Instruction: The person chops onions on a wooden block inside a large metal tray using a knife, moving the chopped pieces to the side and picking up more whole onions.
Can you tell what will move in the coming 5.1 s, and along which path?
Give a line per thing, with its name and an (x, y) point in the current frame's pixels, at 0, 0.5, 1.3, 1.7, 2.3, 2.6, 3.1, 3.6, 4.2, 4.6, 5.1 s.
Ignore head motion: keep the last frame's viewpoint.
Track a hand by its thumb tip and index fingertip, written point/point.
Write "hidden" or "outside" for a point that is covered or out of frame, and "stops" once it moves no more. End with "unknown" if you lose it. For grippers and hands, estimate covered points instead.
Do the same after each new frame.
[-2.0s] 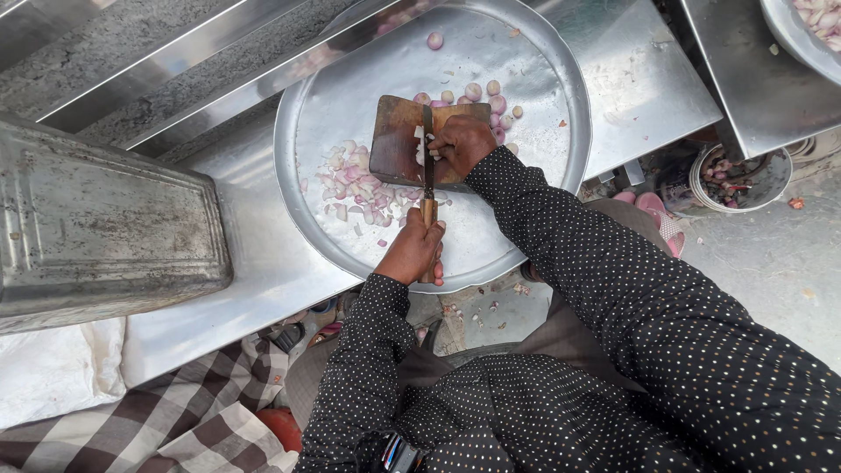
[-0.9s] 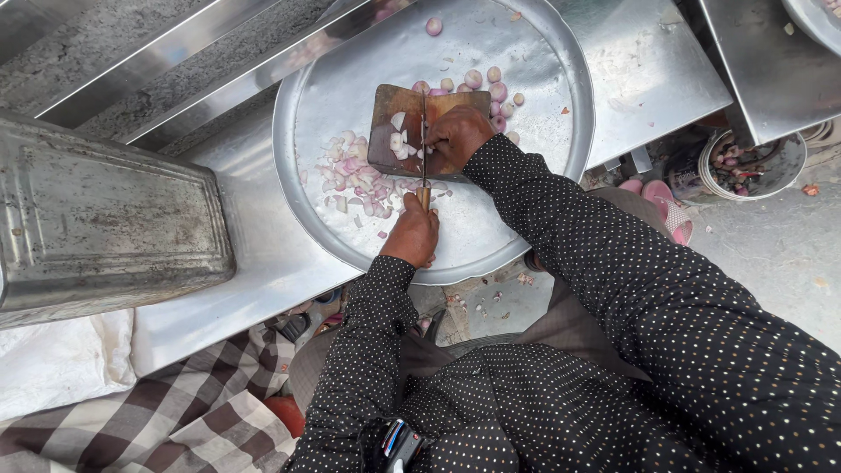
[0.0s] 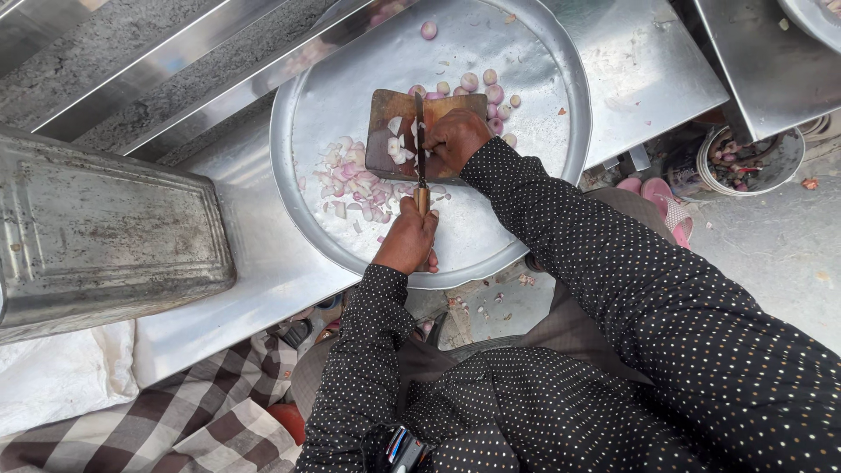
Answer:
wooden-handled knife: (422, 179) (425, 180) (384, 191) (378, 216) (410, 224) (398, 228) (381, 234) (397, 203) (418, 165) (420, 178) (419, 183)
small peeled onion: hidden hidden hidden hidden (538, 180) (538, 185) (451, 146) (432, 142) (426, 145) stops
left hand: (439, 209)/(424, 214) (441, 209)/(433, 212) (401, 223)/(388, 228) (396, 245)/(380, 250) (425, 254)/(412, 260) (413, 258)/(399, 262) (399, 268)/(383, 268) (412, 237)/(396, 237) (432, 194)/(419, 201) (430, 215)/(413, 213) (431, 216)/(414, 214)
right hand: (434, 146)/(429, 146) (433, 145)/(427, 145) (434, 124)/(427, 127) (427, 117)/(415, 116) (532, 111)/(527, 104) (543, 199)/(537, 175) (460, 158)/(458, 139) (436, 144)/(436, 138) (428, 144)/(426, 137) stops

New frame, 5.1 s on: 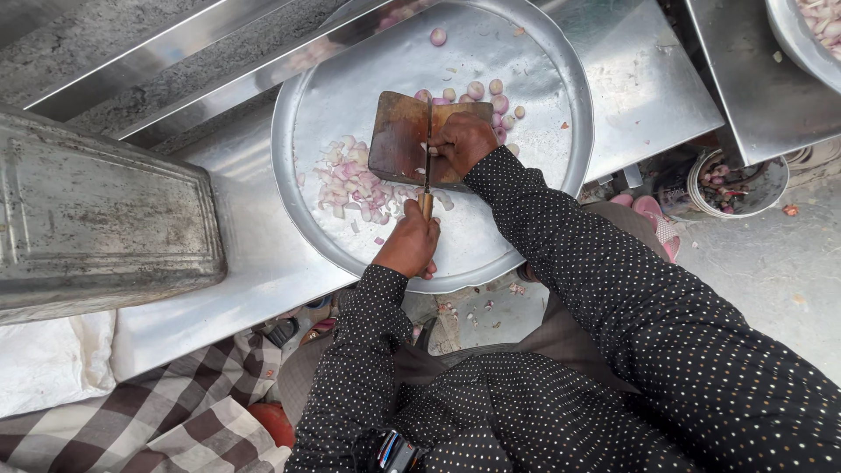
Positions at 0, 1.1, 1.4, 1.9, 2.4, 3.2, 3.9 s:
left hand: (438, 218)/(420, 214) (444, 226)/(431, 227) (444, 220)/(433, 224) (447, 222)/(435, 225) (433, 215)/(419, 216) (441, 216)/(423, 215) (444, 217)/(431, 220)

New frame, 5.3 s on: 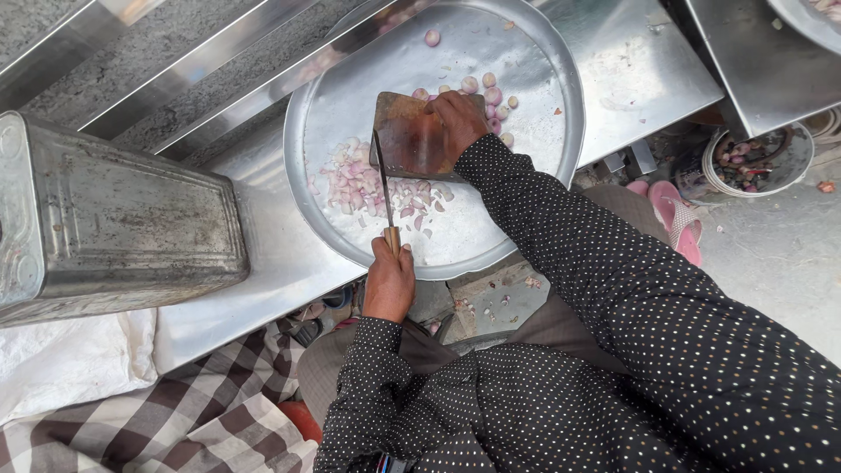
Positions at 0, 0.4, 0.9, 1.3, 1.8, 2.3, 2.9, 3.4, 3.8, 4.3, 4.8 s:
wooden-handled knife: (390, 217) (392, 225) (419, 226) (391, 232) (416, 203) (431, 174) (435, 178) (434, 179) (442, 184) (442, 185) (436, 183)
small peeled onion: hidden (513, 158) (512, 156) (496, 136) (441, 150) stops
left hand: (407, 241)/(390, 240) (410, 254)/(399, 259) (434, 258)/(422, 260) (410, 260)/(400, 265) (429, 231)/(417, 236) (440, 202)/(430, 212) (445, 209)/(431, 214) (449, 209)/(437, 215) (453, 212)/(442, 218) (454, 212)/(447, 217) (449, 209)/(437, 217)
right hand: (448, 122)/(430, 111) (483, 100)/(474, 88) (516, 169)/(512, 151) (501, 145)/(499, 129) (444, 153)/(444, 146) (444, 151)/(442, 147) (447, 149)/(443, 146) stops

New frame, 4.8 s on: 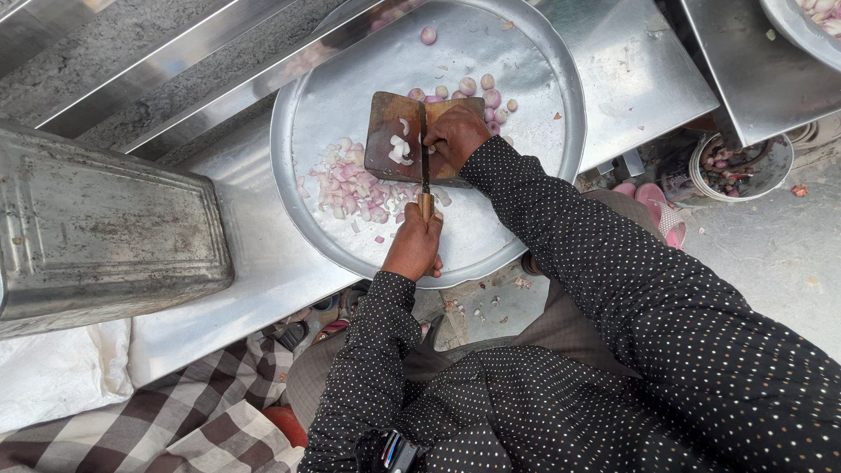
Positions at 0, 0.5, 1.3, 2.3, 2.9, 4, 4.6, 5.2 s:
wooden-handled knife: (426, 185) (428, 187) (384, 214) (390, 230) (408, 186) (418, 182) (422, 184) (415, 181)
small pale peeled onion: hidden hidden hidden (470, 167) (424, 152) (422, 152) stops
left hand: (440, 212)/(427, 221) (442, 214)/(433, 221) (405, 244)/(393, 251) (408, 259)/(397, 267) (421, 215)/(410, 218) (429, 216)/(413, 215) (432, 218)/(416, 219) (432, 212)/(420, 216)
right hand: (436, 144)/(429, 141) (439, 144)/(432, 143) (429, 136)/(424, 125) (477, 178)/(463, 157) (427, 154)/(427, 144) (429, 146)/(426, 145) stops

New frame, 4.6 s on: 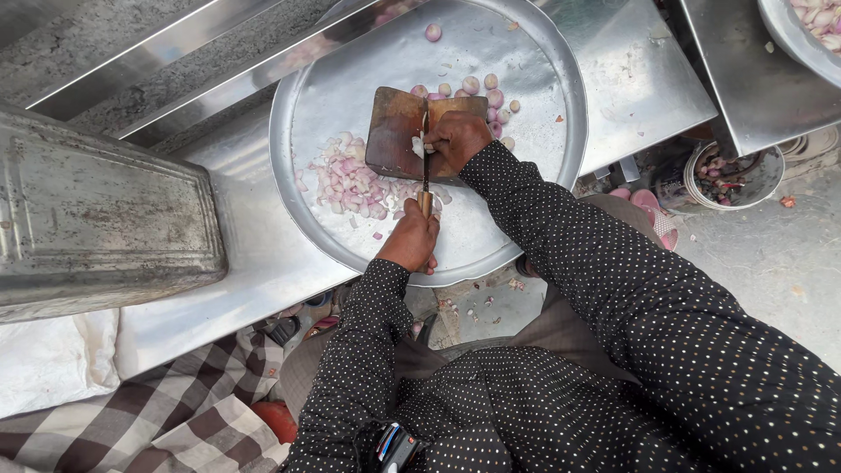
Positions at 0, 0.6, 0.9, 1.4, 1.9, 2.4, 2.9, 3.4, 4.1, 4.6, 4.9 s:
wooden-handled knife: (426, 184) (419, 180) (423, 185) (409, 185) (421, 179) (425, 181) (427, 181) (411, 179) (368, 200) (388, 228) (384, 235)
left hand: (436, 218)/(418, 218) (436, 212)/(423, 216) (439, 216)/(427, 220) (423, 215)/(407, 219) (432, 216)/(414, 215) (435, 215)/(420, 217) (440, 214)/(423, 218) (426, 210)/(412, 215) (388, 228)/(374, 235) (405, 258)/(393, 264) (402, 265)/(392, 270)
right hand: (432, 147)/(429, 144) (432, 146)/(430, 143) (431, 143)/(428, 140) (432, 145)/(421, 141) (431, 147)/(427, 145) (431, 145)/(427, 145) (434, 146)/(428, 144) (438, 145)/(429, 142) (450, 126)/(431, 116) (441, 127)/(426, 111) (511, 86)/(505, 78)

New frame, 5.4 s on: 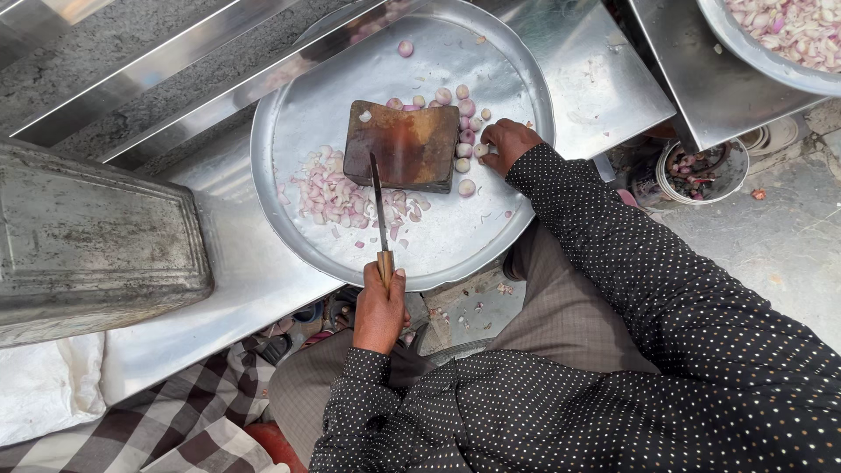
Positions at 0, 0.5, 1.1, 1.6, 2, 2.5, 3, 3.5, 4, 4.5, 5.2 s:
wooden-handled knife: (384, 240) (381, 244) (389, 212) (394, 187) (397, 183) (401, 185) (403, 191) (406, 193) (406, 197) (396, 196) (404, 189)
small peeled onion: (480, 150) (437, 146) (415, 158) (405, 158) (404, 158) (401, 157) (396, 155) (398, 154) (395, 155) (394, 159) (401, 150)
left hand: (401, 271)/(390, 270) (398, 277)/(388, 274) (403, 239)/(390, 243) (408, 214)/(397, 221) (407, 217)/(392, 218) (411, 221)/(396, 222) (414, 224)/(397, 223) (418, 225)/(401, 227) (419, 228)/(406, 231) (411, 225)/(400, 229) (420, 218)/(405, 222)
right hand: (484, 160)/(485, 142) (444, 140)/(448, 141) (420, 159)/(423, 151) (412, 156)/(412, 152) stops

